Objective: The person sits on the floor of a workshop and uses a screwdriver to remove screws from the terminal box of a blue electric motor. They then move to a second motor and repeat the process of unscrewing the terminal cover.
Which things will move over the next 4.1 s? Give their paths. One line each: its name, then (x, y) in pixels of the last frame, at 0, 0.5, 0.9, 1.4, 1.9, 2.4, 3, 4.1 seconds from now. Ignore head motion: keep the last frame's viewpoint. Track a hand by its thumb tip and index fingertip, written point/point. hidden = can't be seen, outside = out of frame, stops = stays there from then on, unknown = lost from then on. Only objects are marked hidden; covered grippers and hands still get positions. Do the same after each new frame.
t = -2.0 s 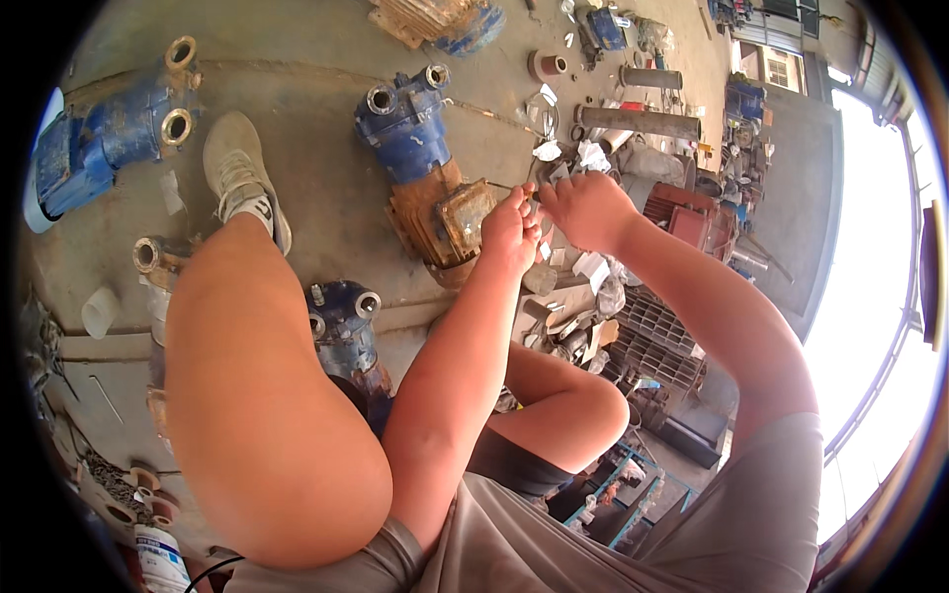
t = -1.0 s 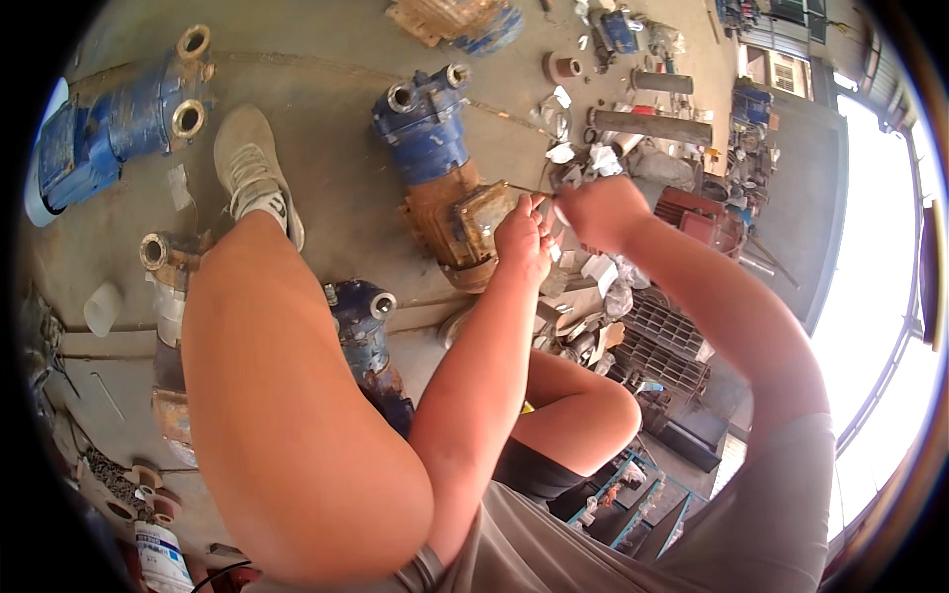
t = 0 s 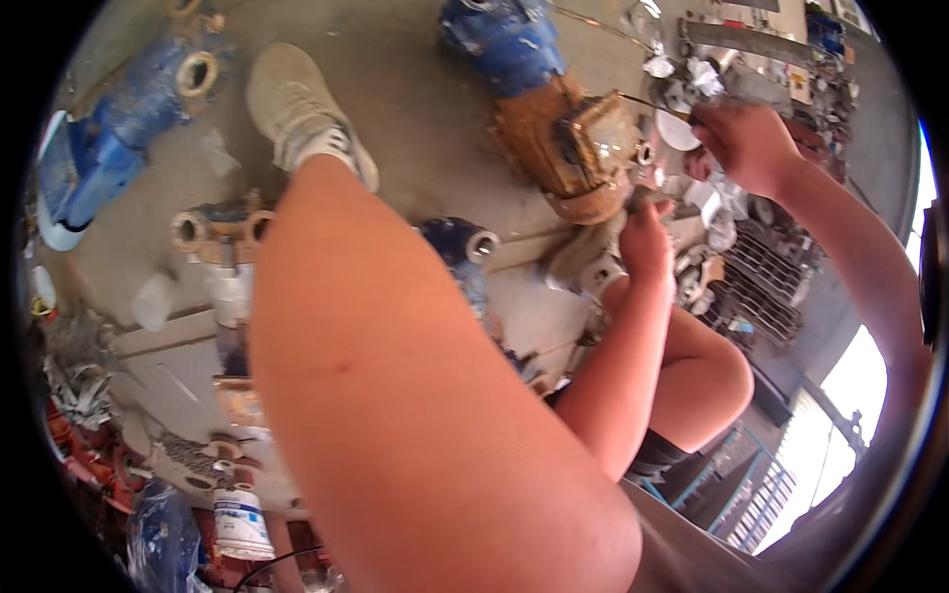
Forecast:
screwdriver with black and yellow handle: (682, 116) (667, 106) (662, 102) (660, 103) (661, 100) (681, 132) (682, 206) (682, 201)
handful of small brass screws: hidden hidden hidden hidden hidden hidden (594, 169) (613, 175)
left hand: (633, 189)/(654, 191) (679, 194)/(692, 197) (676, 181)/(676, 180) (674, 166)/(677, 174) (674, 163)/(672, 165) (648, 149)/(652, 156) (580, 134)/(593, 134) (596, 137)/(613, 136)
right hand: (692, 119)/(688, 102) (698, 127)/(706, 115) (682, 104)/(674, 125) (687, 112)/(685, 118) (688, 112)/(693, 112) (725, 155)/(710, 160) (710, 230)/(698, 223) (715, 225)/(702, 220)

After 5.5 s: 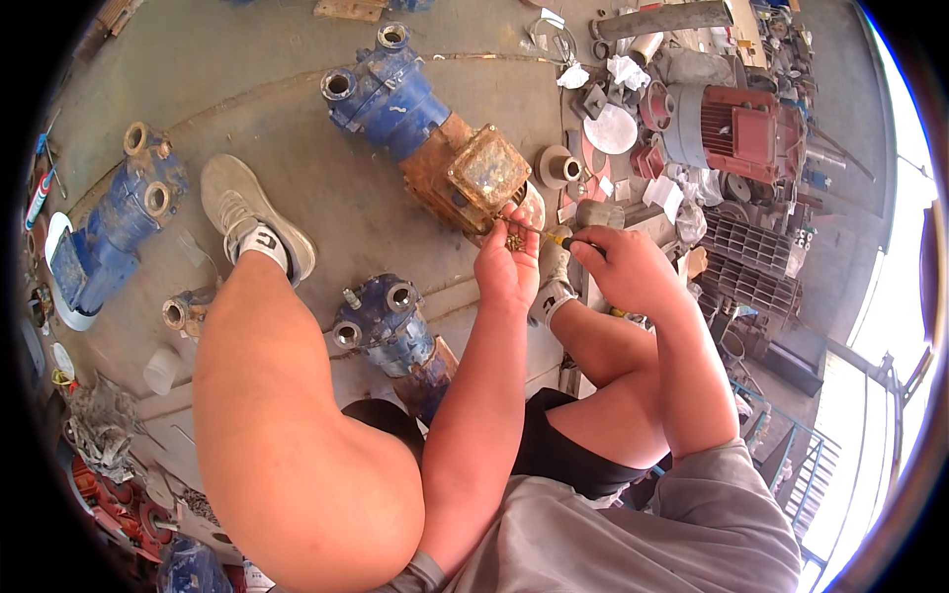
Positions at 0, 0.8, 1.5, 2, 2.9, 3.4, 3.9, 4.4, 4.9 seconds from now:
screwdriver with black and yellow handle: (558, 240) (548, 225) (545, 221) (544, 223) (546, 224) (548, 220) (532, 212) (539, 218) (541, 224)
left hand: (497, 218)/(510, 207) (498, 221)/(511, 211) (543, 246)/(556, 238) (551, 244)/(562, 250) (540, 214)/(558, 210) (531, 209)/(546, 208) (523, 207)/(532, 211) (528, 206)/(544, 203) (530, 211)/(546, 203)
right hand: (583, 248)/(584, 246) (577, 236)/(578, 221) (577, 219)/(580, 206) (583, 217)/(582, 214) (576, 239)/(579, 223) (570, 235)/(572, 238) (557, 230)/(555, 224) (566, 222)/(579, 220) (570, 226)/(583, 238)

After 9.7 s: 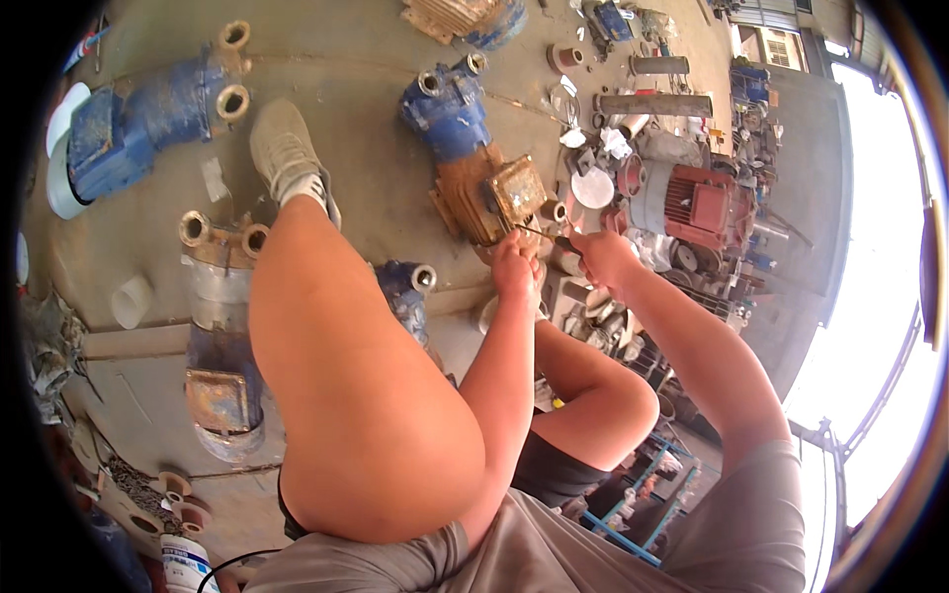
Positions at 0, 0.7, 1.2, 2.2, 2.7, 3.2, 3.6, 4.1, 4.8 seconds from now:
screwdriver with black and yellow handle: (555, 239) (547, 233) (547, 233) (547, 272) (547, 289) (630, 350) (676, 385) (650, 535) (672, 444)
translucent plastic cup of screws: (130, 301) (130, 301) (130, 301) (130, 301) (130, 301) (130, 301) (140, 308) outside (626, 454)
left hand: (525, 241)/(528, 231) (410, 140)/(418, 126) (319, 89)/(315, 90) (376, 88)/(360, 100) unknown
right hand: (577, 260)/(580, 259) (568, 243)/(561, 237) (563, 258)/(560, 258) (551, 265)/(548, 260) (561, 299)/(556, 289) (667, 373)/(654, 366) (671, 379)/(667, 368) (637, 558)/(634, 538) (656, 466)/(663, 437)

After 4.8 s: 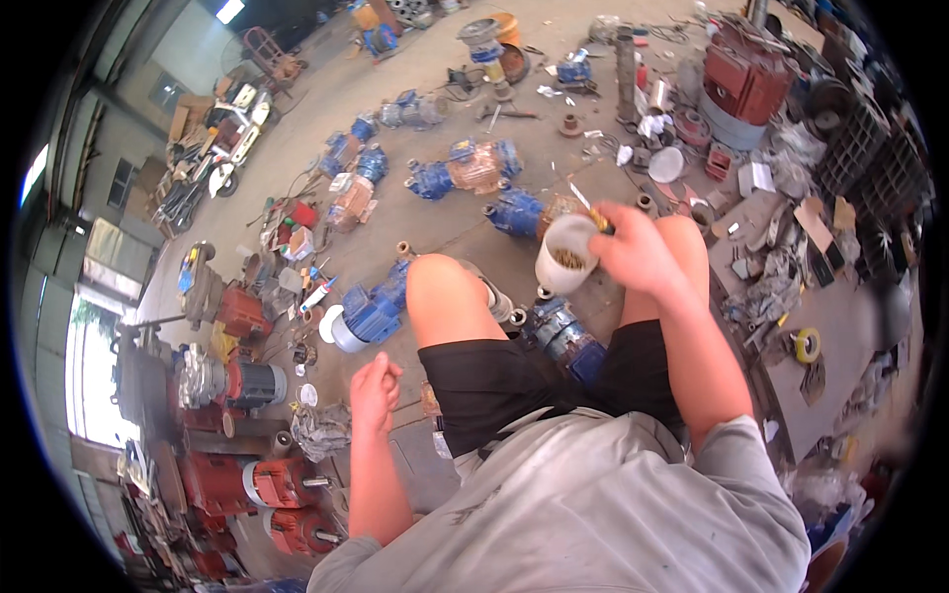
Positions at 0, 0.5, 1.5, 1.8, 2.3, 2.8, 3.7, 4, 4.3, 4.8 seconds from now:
screwdriver with black and yellow handle: (598, 218) (608, 149) (578, 186) (568, 160) (521, 145) (491, 162) (460, 162) (450, 140) (425, 110) (444, 119)
translucent plastic cup of screws: (568, 252) (580, 167) (527, 186) (518, 169) (468, 156) (437, 180) (411, 188) (398, 169) (370, 134) (375, 119)
folding stool with woven seat: (539, 369) (539, 369) (539, 369) (471, 428) (351, 390) (335, 394) (367, 404) (369, 415) (364, 407) (364, 407)
left hand: (391, 355)/(403, 373) (462, 401)/(470, 408) (538, 477)/(536, 488) (542, 517)/(531, 529) (348, 468)/(331, 494) (312, 436)/(299, 452) (361, 372)/(351, 377) (362, 372)/(353, 380) (375, 411)/(372, 427) (341, 333)/(352, 344)
right hand: (593, 240)/(584, 221) (604, 163)/(598, 153) (575, 195)/(567, 195) (564, 171)/(557, 172) (515, 156)/(513, 158) (486, 174)/(487, 177) (458, 176)/(460, 177) (447, 155)/(449, 155) (422, 120)/(424, 120) (439, 126)/(444, 123)

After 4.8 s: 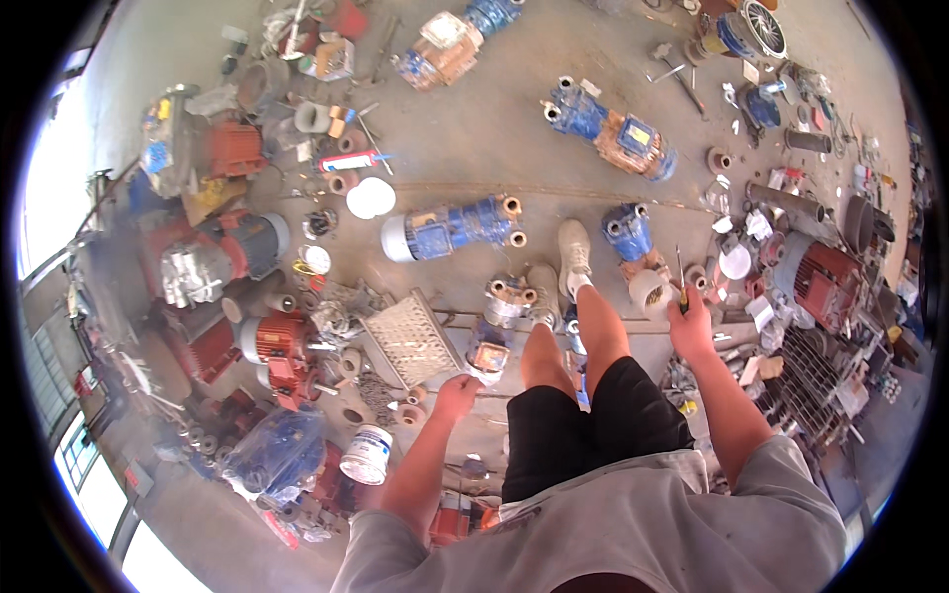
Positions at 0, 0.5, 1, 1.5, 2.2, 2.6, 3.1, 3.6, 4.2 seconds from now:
screwdriver with black and yellow handle: (684, 292) (715, 277) (690, 255) (593, 202) (520, 154) hidden hidden hidden hidden
translucent plastic cup of screws: (651, 291) (722, 259) (716, 240) (591, 188) (480, 150) (453, 151) hidden hidden hidden
left hand: (475, 383)/(479, 387) (547, 321)/(556, 313) (610, 364)/(621, 365) (425, 209)/(408, 245) (368, 210)/(375, 209) (370, 214)/(377, 213) (327, 214)/(331, 212) (332, 221)/(332, 223) (327, 213)/(329, 213)
right hand: (674, 303)/(678, 282) (706, 286)/(708, 266) (681, 262)/(684, 242) (586, 210)/(598, 198) (508, 164)/(521, 160) (442, 287)/(452, 293) (435, 376)/(435, 366) (434, 380)/(436, 380) (436, 356)/(446, 359)

